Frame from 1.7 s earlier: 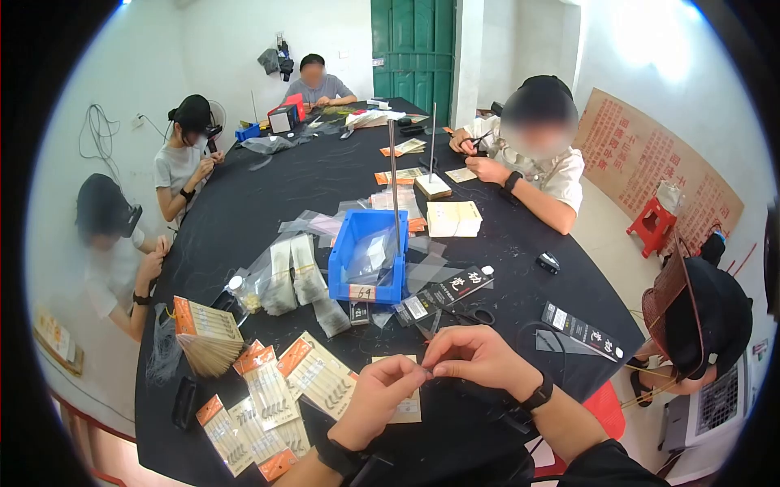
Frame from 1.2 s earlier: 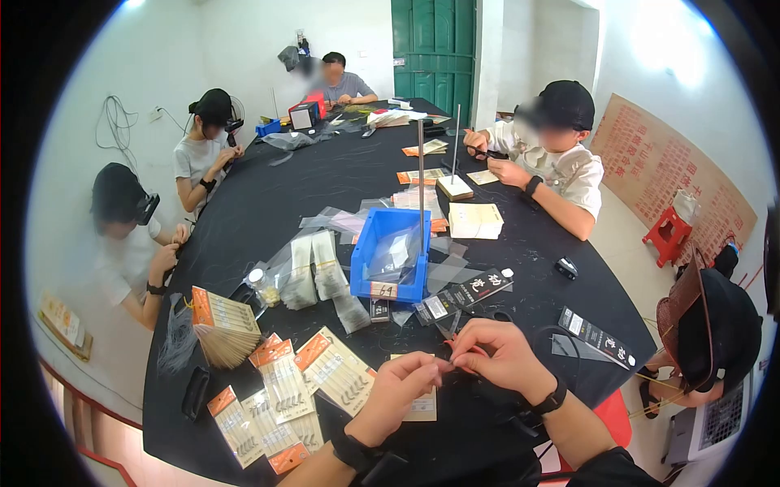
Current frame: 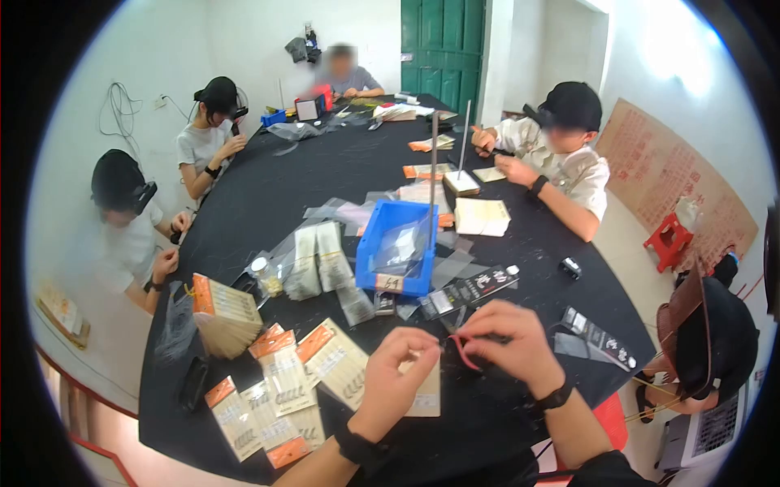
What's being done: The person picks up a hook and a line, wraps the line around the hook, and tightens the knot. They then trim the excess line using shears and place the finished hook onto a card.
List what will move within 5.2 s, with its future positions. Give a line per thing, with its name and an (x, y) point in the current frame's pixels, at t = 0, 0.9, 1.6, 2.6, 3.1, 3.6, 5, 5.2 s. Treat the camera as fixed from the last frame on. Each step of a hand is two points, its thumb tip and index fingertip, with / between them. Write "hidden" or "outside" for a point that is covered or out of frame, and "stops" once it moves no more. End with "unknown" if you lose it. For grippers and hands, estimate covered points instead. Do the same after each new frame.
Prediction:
beige paper hook card: (419, 385) (429, 350) (438, 339) (449, 356) (446, 358) (448, 358) (471, 336) (470, 332)
small fishing hook with thin line: (444, 345) hidden hidden hidden (441, 340) (442, 341) (478, 310) (478, 306)
left hand: (435, 351)/(435, 350) (408, 332)/(415, 333) (420, 337)/(420, 336) (434, 347)/(438, 349) (430, 345)/(433, 345) (432, 347)/(435, 346) (426, 349)/(431, 349) (427, 350)/(429, 348)
right hand: (469, 345)/(467, 334) (443, 348)/(450, 324) (452, 335)/(451, 324) (458, 329)/(457, 342) (454, 339)/(460, 353) (455, 338)/(462, 353) (492, 302)/(490, 312) (494, 298)/(490, 307)

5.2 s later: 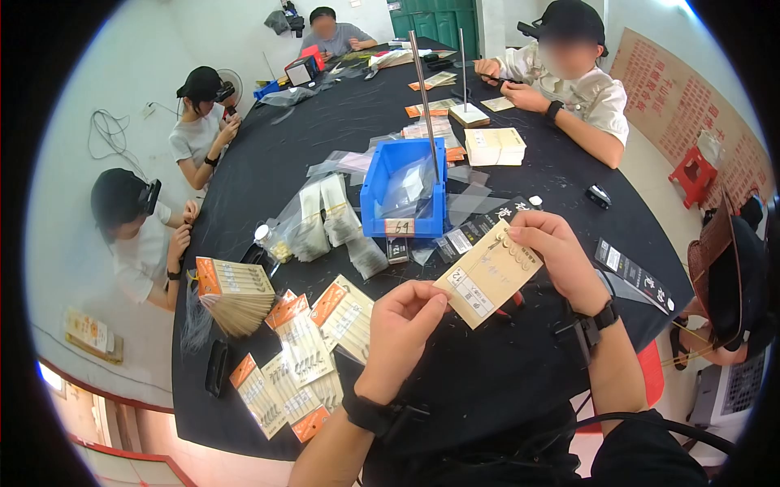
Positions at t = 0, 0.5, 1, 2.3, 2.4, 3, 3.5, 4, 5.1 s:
beige paper hook card: (490, 274) (486, 273) (490, 274) (495, 270) (495, 270) (493, 276) (490, 289) (481, 324) (475, 323)
small fishing hook with thin line: (496, 242) (494, 240) (494, 243) (500, 239) (500, 239) (497, 245) (485, 257) (470, 290) (468, 292)
left hand: (443, 299)/(445, 296) (438, 299)/(440, 296) (440, 297)/(445, 304) (450, 295)/(456, 296) (449, 296)/(455, 296) (449, 302)/(454, 302) (456, 314)/(459, 308) (448, 300)/(459, 298) (464, 311)/(466, 309)
right hand: (514, 231)/(511, 242) (510, 229)/(505, 241) (508, 230)/(503, 243) (516, 225)/(509, 236) (515, 226)/(508, 236) (509, 233)/(507, 245) (495, 248)/(491, 262) (478, 276)/(480, 287) (475, 279)/(479, 285)

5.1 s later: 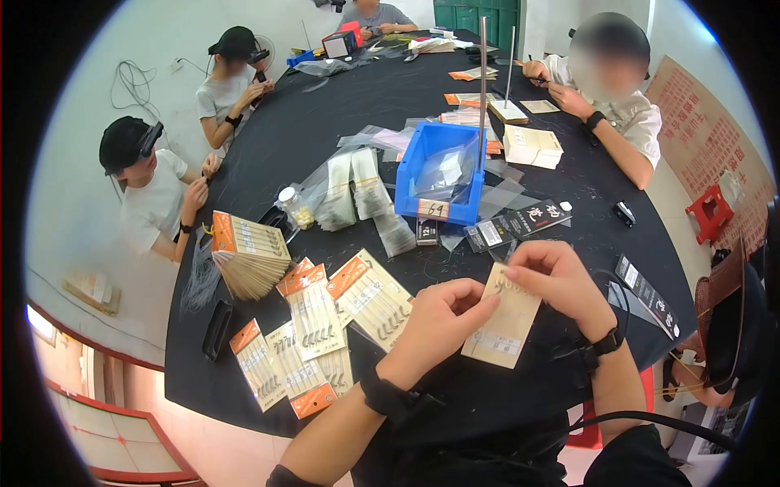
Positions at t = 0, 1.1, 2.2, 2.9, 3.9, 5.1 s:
beige paper hook card: (502, 317) (466, 246) (477, 261) (478, 291) (480, 343) (480, 343)
left hand: (494, 303)/(494, 301) (454, 265)/(462, 262) (467, 281)/(480, 277) (436, 268)/(449, 245) (451, 274)/(480, 282) (471, 298)/(498, 296)
right hand: (509, 271)/(512, 278) (514, 260)/(511, 265) (503, 275)/(510, 287) (512, 284)/(511, 283) (508, 310)/(505, 304) (382, 109)/(385, 109)

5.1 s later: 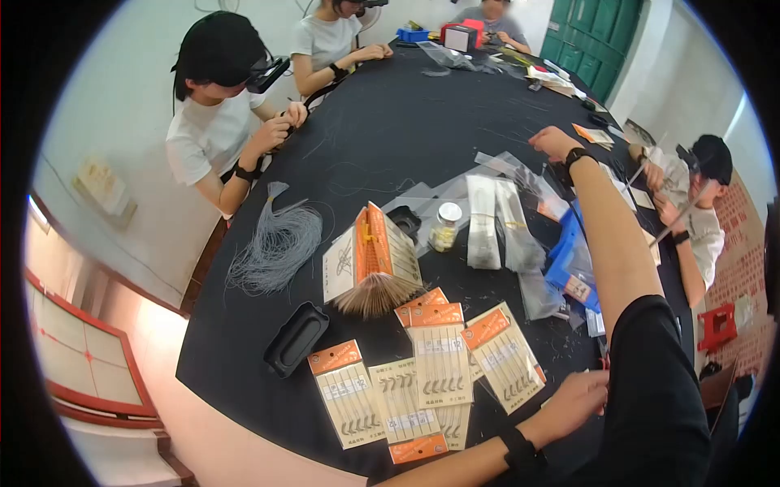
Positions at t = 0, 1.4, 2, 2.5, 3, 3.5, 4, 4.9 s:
left hand: (603, 389)/(618, 390) (592, 369)/(611, 364) (618, 384)/(635, 404) (618, 386)/(623, 392) (608, 380)/(611, 386) (604, 369)/(608, 367) (602, 368)/(606, 369) (603, 375)/(611, 379)
right hand: (531, 145)/(529, 144) (631, 261)/(610, 239) (659, 386)/(647, 365) (679, 385)/(639, 349) (673, 393)/(629, 359) (685, 379)/(629, 357) (703, 373)/(680, 349) (669, 354)/(654, 343)

